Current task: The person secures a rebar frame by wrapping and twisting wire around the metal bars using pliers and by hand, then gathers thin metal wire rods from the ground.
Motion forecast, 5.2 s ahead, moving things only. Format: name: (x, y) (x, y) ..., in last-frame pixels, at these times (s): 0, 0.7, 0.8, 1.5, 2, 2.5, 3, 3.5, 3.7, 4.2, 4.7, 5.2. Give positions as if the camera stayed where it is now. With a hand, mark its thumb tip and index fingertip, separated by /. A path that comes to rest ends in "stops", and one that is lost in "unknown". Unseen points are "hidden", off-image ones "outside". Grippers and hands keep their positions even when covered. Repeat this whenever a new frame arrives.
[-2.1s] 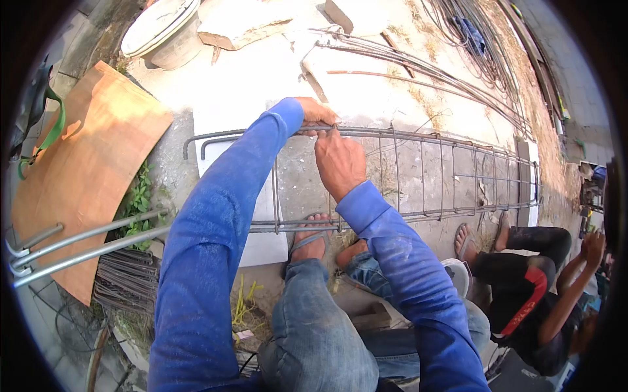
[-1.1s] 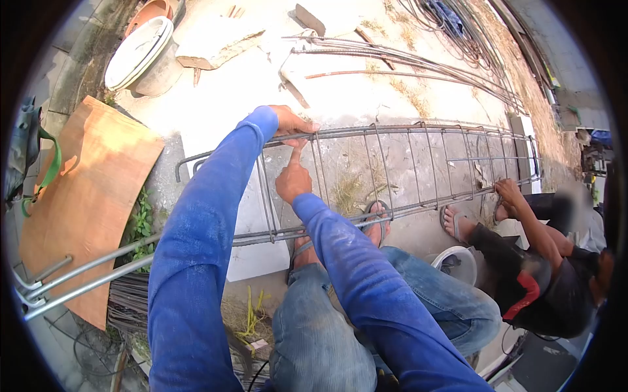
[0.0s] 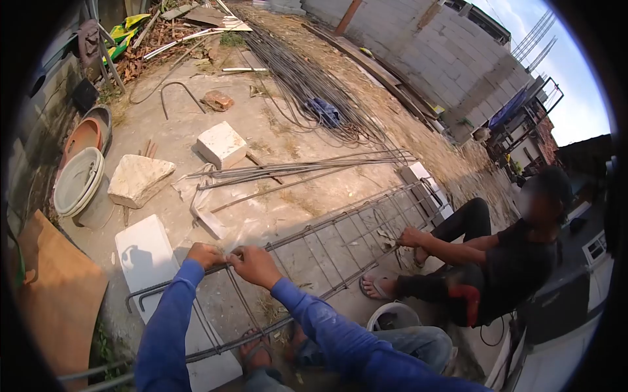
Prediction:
metal pincer pliers: hidden hidden hidden hidden hidden (304, 376) (330, 348) (225, 235) (227, 234) (228, 240) (231, 243) (230, 251)
short piece of thin tie wire: (228, 257) (217, 250) (224, 255) (225, 260) stops
left hand: (224, 259)/(218, 260) (224, 266)/(223, 260) (226, 267)/(224, 259) (225, 264)/(224, 262) (224, 261)/(221, 254) (224, 236)/(219, 232) (217, 263)/(211, 259) (236, 274)/(222, 265) stops
right hand: (229, 256)/(236, 253) (209, 245)/(216, 247) (221, 242)/(223, 248) (226, 259)/(232, 255) (297, 377)/(300, 375) (319, 375)/(317, 367) (341, 355)/(325, 342) (239, 223)/(217, 231) (239, 222)/(220, 229) (239, 228)/(222, 233) (245, 235)/(227, 241) (241, 237)/(229, 236)

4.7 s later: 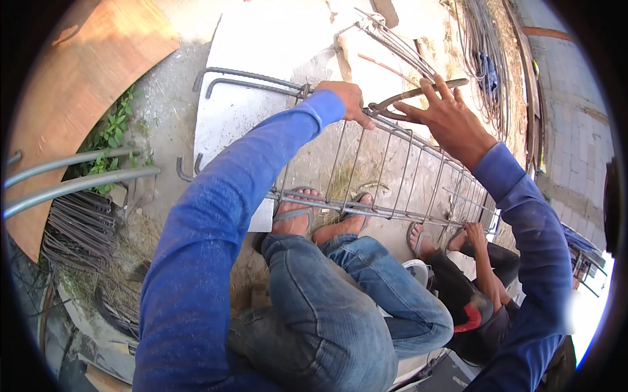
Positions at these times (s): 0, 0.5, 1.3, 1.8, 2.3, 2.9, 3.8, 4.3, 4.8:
metal pincer pliers: (404, 105) (395, 110) (394, 147) (403, 117) (405, 129) (406, 120) (386, 150) (404, 123) (408, 132)
left hand: (369, 132)/(349, 112) (369, 132)/(347, 112) (369, 135)/(350, 111) (373, 135)/(361, 109) stops
right hand: (427, 113)/(401, 99) (422, 111)/(408, 97) (391, 173)/(400, 154) (427, 134)/(432, 130) (409, 158)/(415, 161) (440, 137)/(436, 113) (380, 188)/(391, 169) (429, 144)/(438, 135) (424, 150)/(419, 148)

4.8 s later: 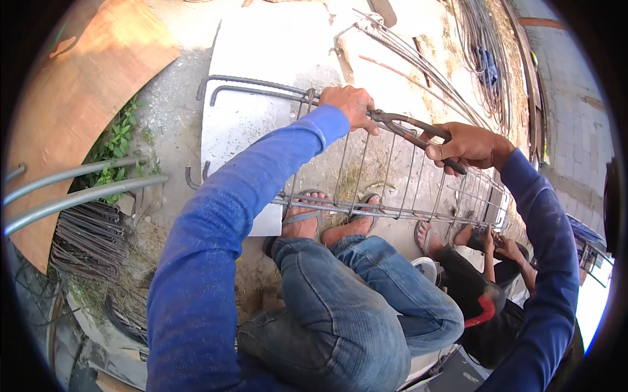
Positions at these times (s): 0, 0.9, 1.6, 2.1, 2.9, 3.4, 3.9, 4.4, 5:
metal pincer pliers: (412, 132) (414, 124) (414, 116) (414, 112) (413, 118) (412, 117) (412, 117) (404, 115) (403, 115)
right hand: (428, 150)/(423, 147) (438, 152)/(435, 112) (437, 123)/(448, 130) (451, 135)/(446, 119) (434, 128)/(451, 135) (447, 133)/(444, 112) (438, 149)/(456, 143) (434, 129)/(440, 124) (437, 135)/(450, 135)

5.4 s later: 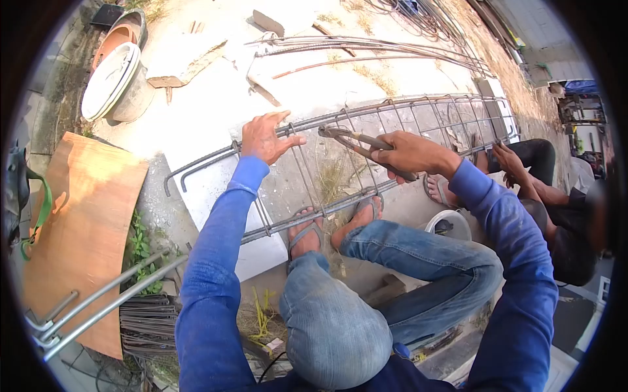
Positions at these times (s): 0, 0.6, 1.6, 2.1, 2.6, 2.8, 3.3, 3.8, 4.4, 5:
metal pincer pliers: (361, 145) (332, 243) (340, 267) stops
short piece of thin tie wire: hidden hidden (534, 257) (522, 234) (429, 221) (397, 201) (393, 187) (370, 189) (371, 193) (374, 193)
left hand: (307, 141)/(286, 111) (345, 183)/(341, 195) (496, 258)/(488, 211) (513, 244)/(483, 216) (422, 217)/(400, 221) (379, 193)/(360, 190) (376, 185)/(361, 191) (371, 192)/(366, 195) (372, 189)/(365, 195) (378, 189)/(369, 194)
right hand: (377, 155)/(379, 160) (354, 272)/(346, 249) (555, 255)/(513, 257) (527, 243)/(500, 253) (444, 237)/(440, 231) (428, 220)/(423, 212) (418, 198)/(416, 192) (376, 176)/(372, 172) (378, 195)/(371, 198) (377, 192)/(368, 199)

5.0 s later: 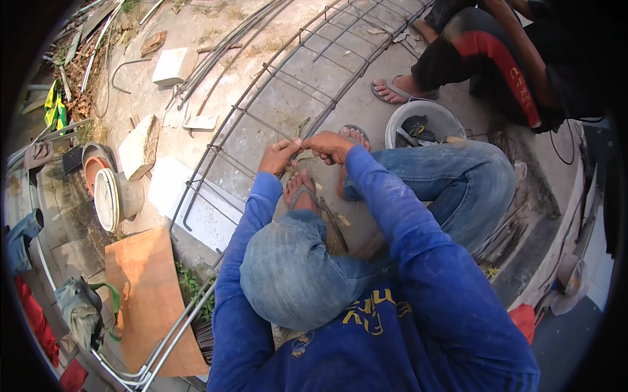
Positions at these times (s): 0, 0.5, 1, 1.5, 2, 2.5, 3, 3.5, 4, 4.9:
short piece of thin tie wire: (300, 145) (301, 156) (300, 153) (300, 150) (273, 152) (302, 147) stops
right hand: (299, 143)/(301, 153) (313, 191)/(310, 181) (282, 178)/(286, 171) (301, 184)/(305, 181) (260, 149)/(278, 145) (311, 142)/(315, 143) (306, 146)/(308, 148) (349, 166)/(352, 165) (324, 226)/(335, 216) (353, 243)/(348, 211)

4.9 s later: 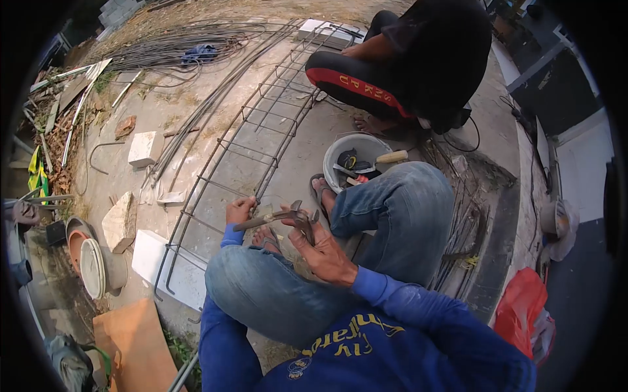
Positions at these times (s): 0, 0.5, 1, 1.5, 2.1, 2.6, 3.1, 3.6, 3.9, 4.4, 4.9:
metal pincer pliers: (277, 220) (229, 229) (162, 241) (290, 195) (278, 194) (279, 215) (280, 197) (282, 207) (281, 202) (281, 210) (280, 217)
right hand: (293, 232)/(285, 214) (212, 260)/(199, 237) (221, 224)/(220, 198) (308, 211)/(299, 193) (294, 207)/(279, 186) (285, 224)/(283, 214) (290, 215)/(297, 202) (292, 229)/(294, 216) (293, 216)/(302, 201) (291, 229)/(299, 222) (281, 228)/(287, 234)

